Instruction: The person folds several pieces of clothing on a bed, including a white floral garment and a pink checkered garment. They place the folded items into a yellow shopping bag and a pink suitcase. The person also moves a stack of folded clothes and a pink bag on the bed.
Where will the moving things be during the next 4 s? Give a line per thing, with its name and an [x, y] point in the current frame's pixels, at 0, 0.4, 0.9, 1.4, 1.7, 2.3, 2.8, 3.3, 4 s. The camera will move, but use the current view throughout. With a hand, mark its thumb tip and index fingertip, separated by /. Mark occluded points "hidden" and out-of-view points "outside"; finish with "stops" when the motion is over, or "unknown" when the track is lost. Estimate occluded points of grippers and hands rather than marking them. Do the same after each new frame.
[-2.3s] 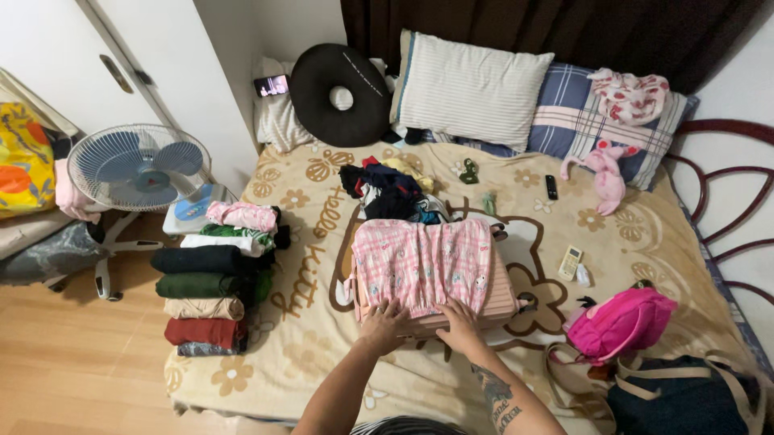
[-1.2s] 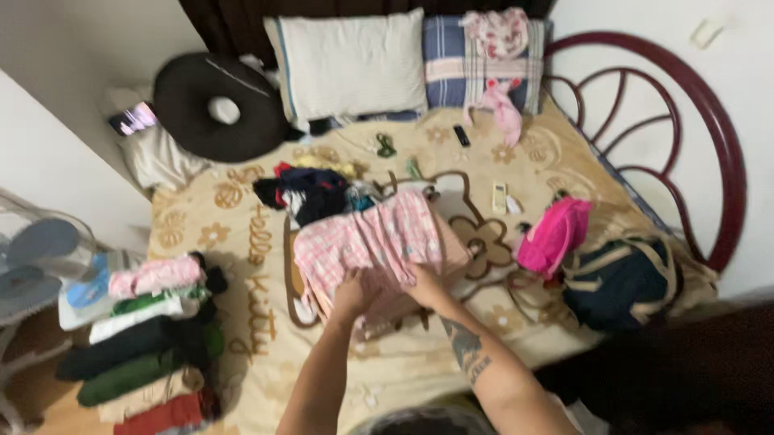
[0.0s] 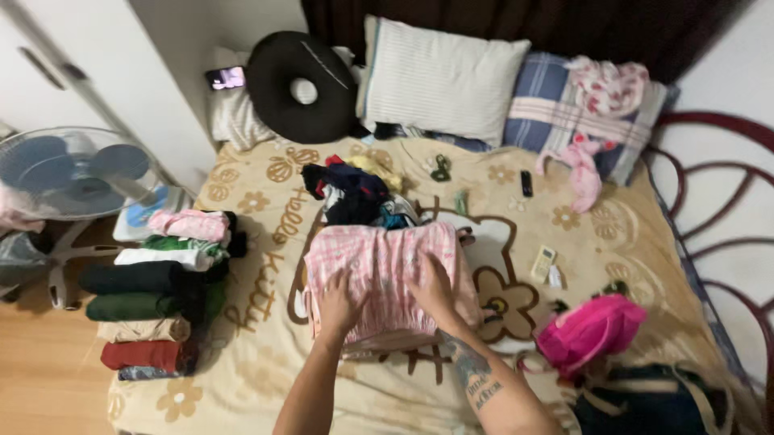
pink checkered garment: [382, 275] [385, 257] [388, 250] stops
pink spray bottle with black nozzle: [558, 309] [558, 309] [558, 309] [558, 309] [558, 309] [558, 309] [558, 309] [556, 298] [543, 261]
left hand: [371, 285]/[350, 260] [383, 276]/[367, 252] [369, 306]/[378, 277] [397, 386]/[411, 368] [386, 409]/[405, 387] [347, 348]/[355, 316] [412, 312]/[421, 282] [511, 289]/[507, 265] [517, 260]/[515, 249]
right hand: [404, 274]/[420, 246] [403, 274]/[419, 255] [422, 334]/[452, 326] outside outside outside [460, 349]/[483, 346] [529, 296]/[545, 291] [536, 261]/[545, 266]

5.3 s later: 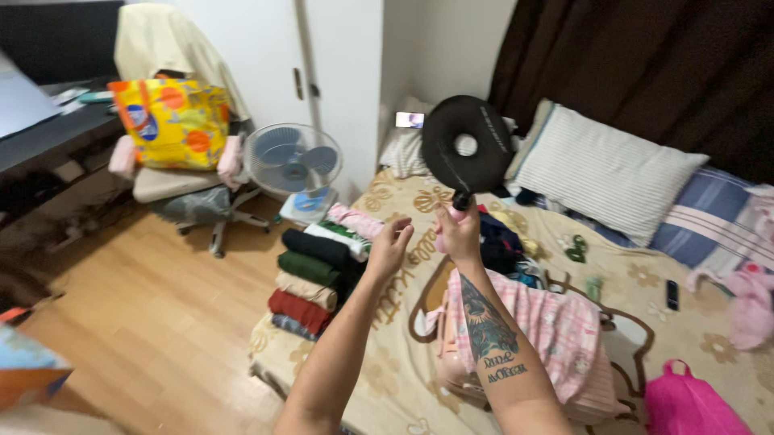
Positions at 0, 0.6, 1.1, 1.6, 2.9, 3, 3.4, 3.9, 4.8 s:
pink checkered garment: [542, 332] [542, 332] [542, 332] [542, 332] [542, 332] [542, 332] [542, 332] [542, 332] [517, 322]
bright pink bag: [692, 407] [692, 407] [692, 407] [692, 407] [737, 415] [722, 413] [690, 416] outside outside
pink spray bottle with black nozzle: [455, 215] [235, 283] [189, 365] [437, 268] outside outside [740, 434] outside outside
left hand: [411, 228]/[409, 219] [198, 308]/[176, 298] outside [345, 279]/[336, 257] [691, 384]/[678, 375] [690, 392]/[672, 379] [682, 391]/[657, 377] outside [535, 342]/[522, 313]
right hand: [436, 203]/[450, 198] [216, 301]/[218, 267] [168, 406]/[161, 350] [412, 249]/[438, 244] outside outside [737, 419]/[749, 428] outside [584, 354]/[608, 337]

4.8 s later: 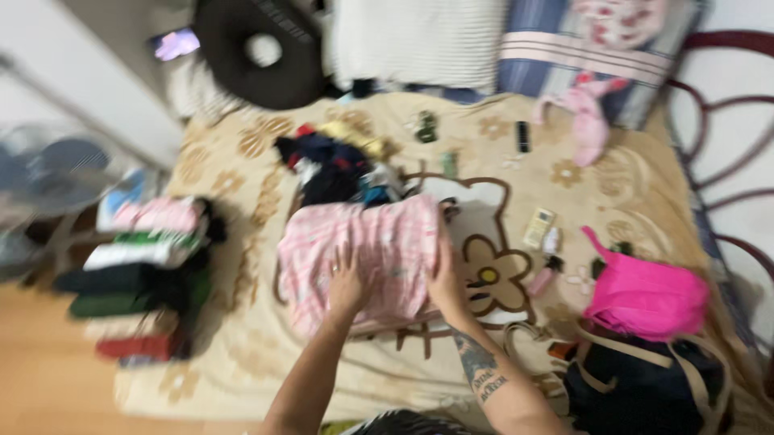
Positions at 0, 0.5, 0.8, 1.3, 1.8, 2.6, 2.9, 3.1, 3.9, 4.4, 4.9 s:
pink checkered garment: [363, 256] [361, 257] [348, 261] [341, 263] [351, 255] [352, 253] [362, 256] [348, 264] [374, 259] [358, 250] [369, 231]
left hand: [378, 274]/[358, 249] [318, 334]/[321, 308] [301, 332]/[308, 318] [310, 329]/[312, 321] [297, 319]/[302, 308] [313, 294]/[314, 289] [260, 288]/[256, 284] [238, 272]/[240, 264] [373, 289]/[362, 259] [364, 309]/[366, 301] [332, 236]/[337, 205]
right hand: [424, 267]/[443, 240] [387, 318]/[383, 294] [398, 316]/[399, 307] [329, 332]/[331, 313] [403, 309]/[406, 300] [366, 290]/[369, 278] [361, 324]/[365, 312] [343, 324]/[349, 313] [403, 319]/[402, 317] [402, 276]/[402, 266] [393, 214]/[400, 210]

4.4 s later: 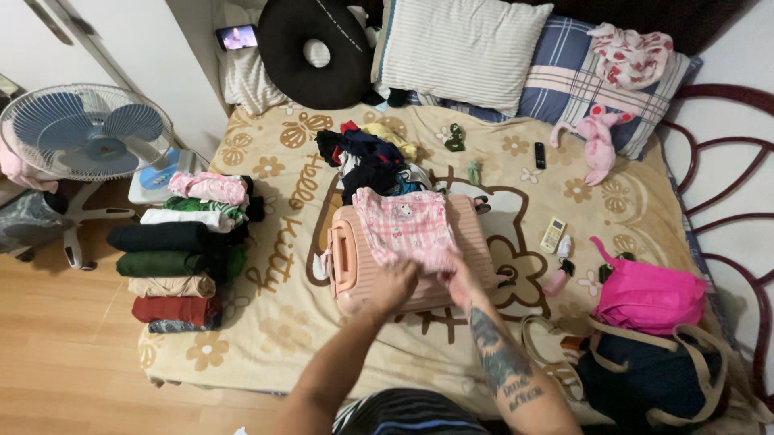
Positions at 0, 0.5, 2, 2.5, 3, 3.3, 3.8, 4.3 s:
pink checkered garment: [405, 230] [431, 205] [417, 187] [398, 234] [399, 244] [399, 241] [411, 244] [412, 243]
left hand: [416, 276]/[418, 269] [415, 196]/[422, 170] [395, 210]/[396, 208] [395, 307]/[393, 297] [371, 232]/[361, 230] [365, 206]/[354, 211] [398, 196]/[387, 192] [411, 233]/[395, 211]
right hand: [448, 251]/[445, 245] [461, 186]/[466, 184] [451, 221]/[453, 209] [414, 291]/[421, 278] [422, 225]/[428, 213] [427, 202]/[433, 192] [403, 193]/[407, 191] [398, 198]/[405, 183]

